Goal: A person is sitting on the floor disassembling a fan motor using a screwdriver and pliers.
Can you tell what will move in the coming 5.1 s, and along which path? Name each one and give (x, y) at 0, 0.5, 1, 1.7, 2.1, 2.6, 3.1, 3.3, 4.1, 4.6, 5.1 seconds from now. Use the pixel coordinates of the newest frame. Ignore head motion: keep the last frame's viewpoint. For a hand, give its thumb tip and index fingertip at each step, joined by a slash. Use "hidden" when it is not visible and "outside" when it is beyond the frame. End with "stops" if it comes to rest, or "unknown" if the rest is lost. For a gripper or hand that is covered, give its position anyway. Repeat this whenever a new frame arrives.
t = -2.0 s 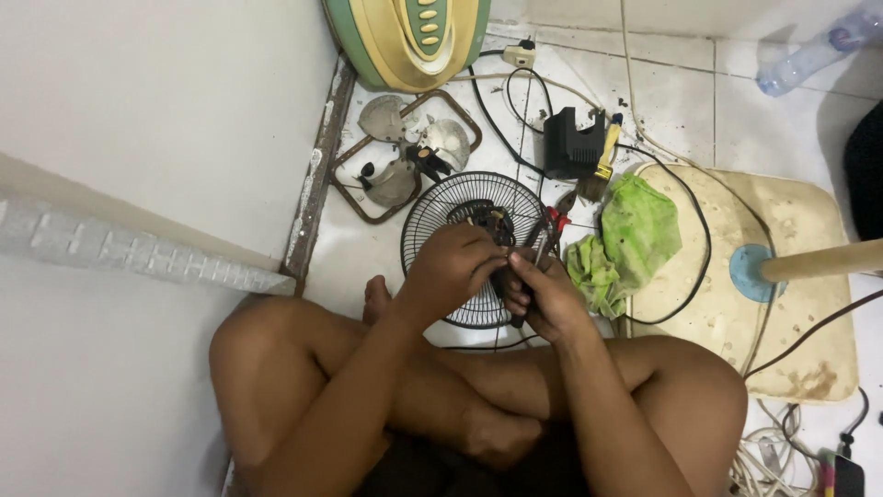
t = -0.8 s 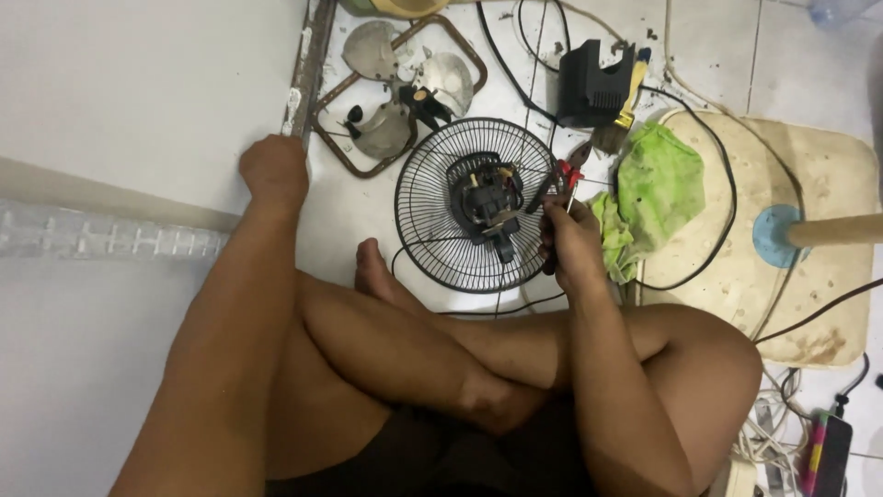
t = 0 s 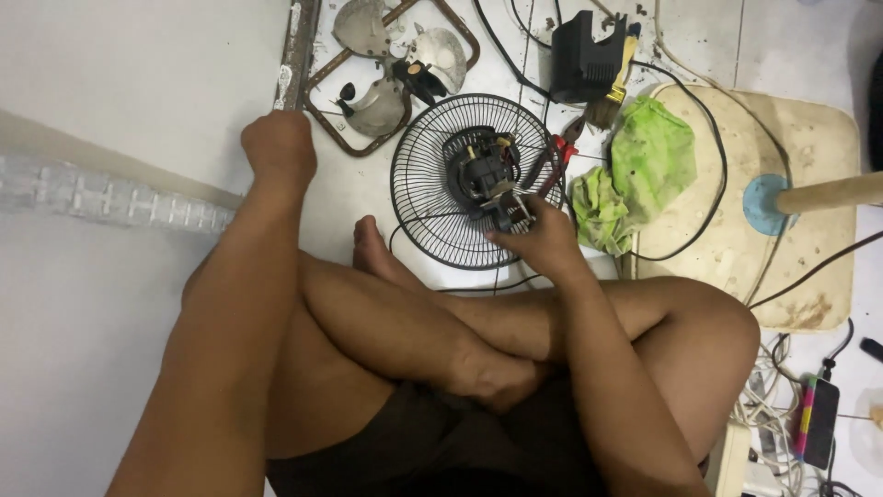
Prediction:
fan motor with black wire grille: (477, 179) (489, 178) (499, 197) (479, 189) (470, 195) (462, 206) (463, 211) (463, 213) (492, 222) (483, 217) (481, 217)
black-handled screwdriver: (524, 211) (515, 221) (547, 225) (535, 219) (528, 224) (536, 224) (532, 223) (531, 233) (579, 219) (549, 207) (537, 203)
left hand: (287, 141)/(292, 145) (435, 221)/(427, 209) (460, 250)/(449, 206) (454, 229)/(456, 231) (471, 264)/(470, 260) (445, 236)/(435, 230) (457, 231)/(447, 187) (457, 233)/(451, 188) (489, 269)/(501, 217) (506, 263)/(478, 200) (488, 232)/(464, 192)
right hand: (493, 238)/(517, 213) (507, 229)/(512, 207) (537, 225)/(539, 216) (513, 225)/(527, 209) (511, 246)/(521, 231) (528, 235)/(528, 228) (527, 238)/(532, 223) (532, 256)/(526, 229) (555, 217)/(563, 224) (508, 223)/(536, 216) (516, 200)/(532, 193)

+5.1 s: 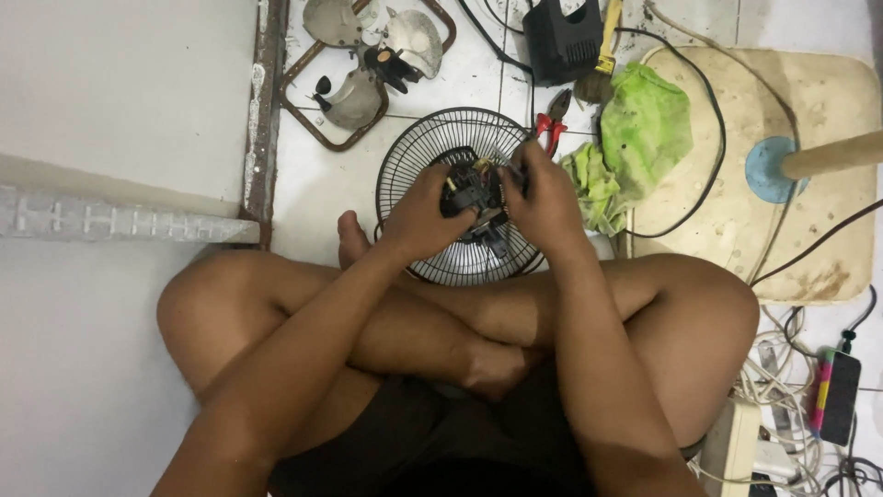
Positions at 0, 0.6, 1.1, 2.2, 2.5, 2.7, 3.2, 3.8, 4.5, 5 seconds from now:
black-handled screwdriver: (521, 177) (519, 167) (515, 165) (523, 194) (532, 169) (529, 166) (516, 163) (517, 166) (493, 152) (491, 152)
left hand: (474, 211)/(449, 172) (466, 204)/(446, 169) (466, 201)/(448, 168) (473, 210)/(472, 144) (471, 211)/(468, 143) (471, 211)/(467, 143) (469, 211)/(467, 146) (468, 211)/(468, 147) (471, 205)/(467, 143) (469, 197)/(463, 139)
right hand: (500, 175)/(516, 167) (485, 181)/(499, 160) (500, 173)/(507, 148) (518, 207)/(510, 194) (521, 181)/(523, 163) (530, 174)/(527, 152) (505, 172)/(519, 152) (516, 168)/(525, 150) (474, 169)/(487, 144) (485, 130)/(501, 133)

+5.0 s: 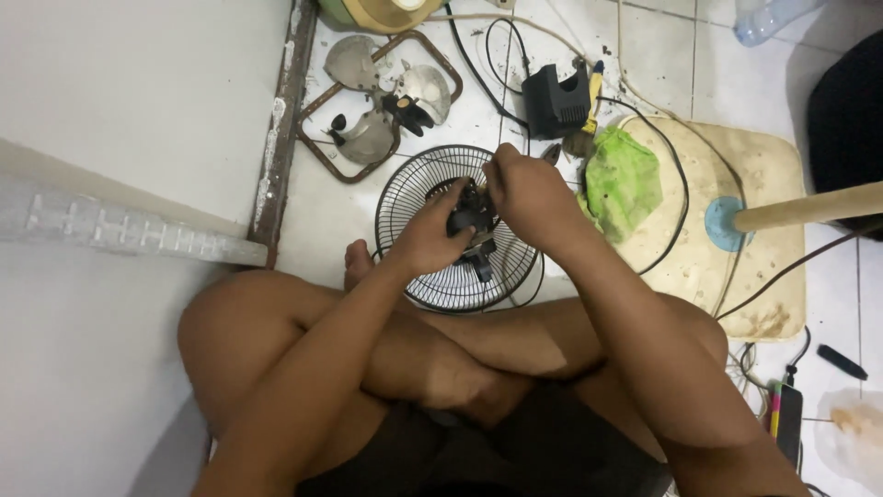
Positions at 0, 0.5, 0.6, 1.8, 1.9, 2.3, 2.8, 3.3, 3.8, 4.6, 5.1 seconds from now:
black-handled screwdriver: (494, 191) (498, 189) (497, 192) (503, 198) (502, 200) (507, 207) (509, 225) (501, 233) (494, 237) (502, 209) (506, 221)
right hand: (490, 172)/(502, 175) (489, 174)/(511, 176) (502, 173)/(506, 156) (511, 186)/(511, 171) (508, 197)/(493, 173) (509, 219)/(507, 193) (500, 241)/(508, 233) (490, 243)/(487, 217) (492, 246)/(484, 208) (487, 215)/(486, 204) (501, 238)/(490, 218)

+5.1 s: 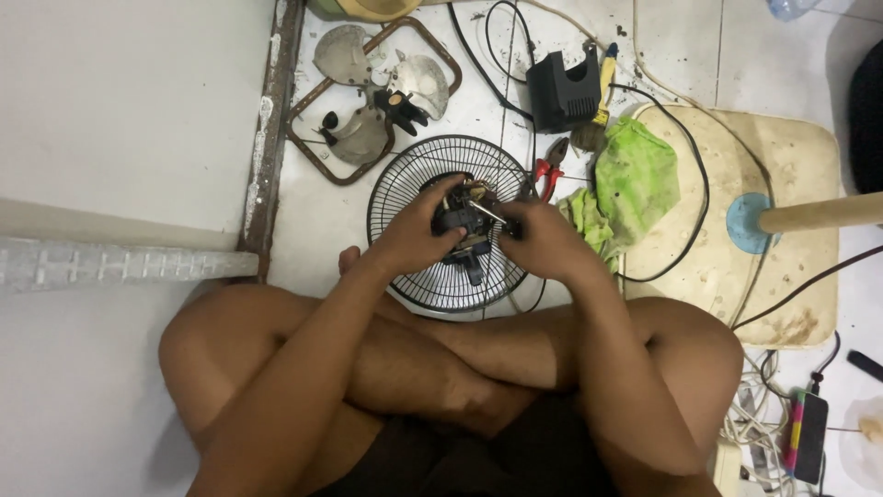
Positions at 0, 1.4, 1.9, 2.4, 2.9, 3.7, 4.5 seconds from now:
black-handled screwdriver: (509, 224) (505, 193) (509, 191) (483, 204) (484, 203) (478, 200) (478, 197)
left hand: (463, 231)/(462, 176) (479, 195)/(475, 179) (480, 195)/(475, 179) (480, 200)/(475, 185) (485, 203)/(484, 185) (501, 220)/(500, 179) (479, 214)/(484, 181)
right hand: (504, 242)/(492, 219) (498, 201)/(509, 176) (509, 191)/(520, 169) (471, 214)/(474, 190) (486, 216)/(482, 186) (489, 206)/(484, 190) (493, 205)/(484, 181)

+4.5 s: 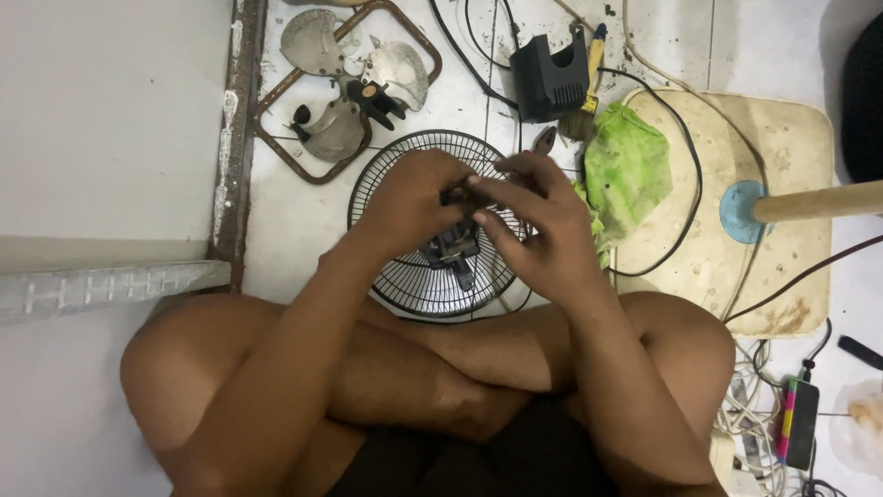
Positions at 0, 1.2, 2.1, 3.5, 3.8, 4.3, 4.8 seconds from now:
black-handled screwdriver: (464, 197) (465, 202) (463, 176) (425, 140) (425, 142) (432, 165) (435, 173)
left hand: (466, 211)/(471, 175) (487, 221)/(488, 184) (482, 201)/(471, 165) (439, 155)/(438, 124) (436, 159)/(433, 123) (425, 183)/(426, 169) (453, 199)/(432, 170)
right hand: (480, 205)/(469, 180) (493, 193)/(478, 178) (471, 227)/(470, 219) (466, 218)/(465, 207) (463, 214)/(462, 204) stops

